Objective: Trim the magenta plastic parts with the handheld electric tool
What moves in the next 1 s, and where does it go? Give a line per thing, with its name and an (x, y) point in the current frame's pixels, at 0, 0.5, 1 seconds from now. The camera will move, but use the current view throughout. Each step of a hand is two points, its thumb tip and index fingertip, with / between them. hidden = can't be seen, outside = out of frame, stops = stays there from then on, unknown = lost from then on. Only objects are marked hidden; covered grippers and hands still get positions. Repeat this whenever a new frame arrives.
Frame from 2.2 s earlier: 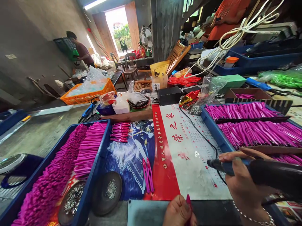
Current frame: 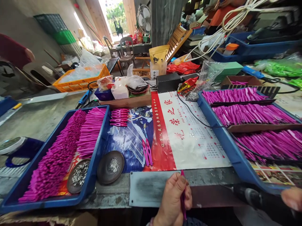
magenta plastic clip: (183, 193) (191, 201) outside
left hand: (184, 175)/(183, 184) (201, 199)/(192, 203) (218, 220)/(209, 223)

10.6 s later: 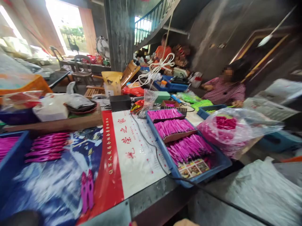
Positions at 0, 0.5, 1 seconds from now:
left hand: (153, 189)/(156, 201) outside outside

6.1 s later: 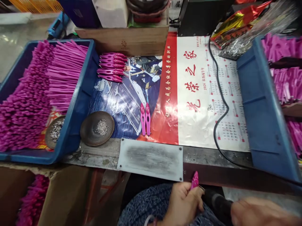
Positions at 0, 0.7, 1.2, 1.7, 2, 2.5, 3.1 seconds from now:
black and blue electric screwdriver: hidden (203, 151) (217, 156) stops
magenta plastic clip: (194, 185) (196, 178) (187, 177) (184, 188) (185, 186) (182, 188) (177, 193)
left hand: (207, 184)/(201, 205) (191, 192)/(197, 167) (193, 175)/(196, 186) (187, 186)/(178, 202) (188, 185)/(178, 202) (185, 187)/(172, 203) (180, 190)/(165, 206)

